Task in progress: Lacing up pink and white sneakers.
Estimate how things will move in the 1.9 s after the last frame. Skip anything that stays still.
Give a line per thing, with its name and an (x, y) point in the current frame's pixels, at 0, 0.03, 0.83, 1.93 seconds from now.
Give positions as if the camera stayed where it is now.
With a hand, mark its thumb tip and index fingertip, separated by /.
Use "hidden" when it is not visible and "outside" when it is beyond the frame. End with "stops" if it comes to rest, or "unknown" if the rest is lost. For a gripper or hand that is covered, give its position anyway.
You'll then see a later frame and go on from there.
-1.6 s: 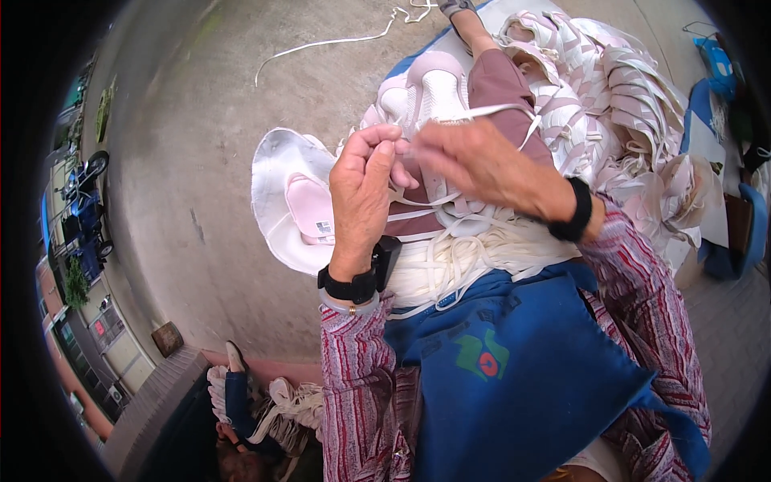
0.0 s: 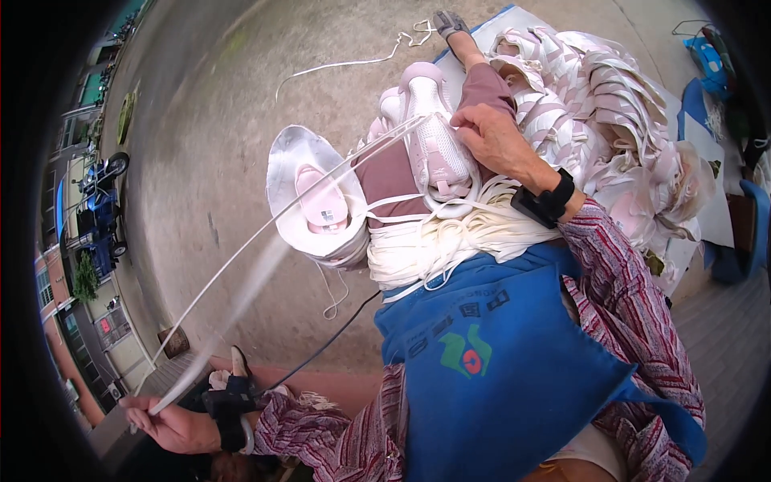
white shoelace: (404, 128) (402, 128) (369, 159) (379, 151)
left hand: (137, 411)/(138, 419) (142, 419)/(143, 426) (420, 168)/(428, 154) (182, 352)/(178, 344)
right hand: (460, 129)/(458, 124) (459, 130)/(457, 125) (409, 174)/(394, 158) unknown

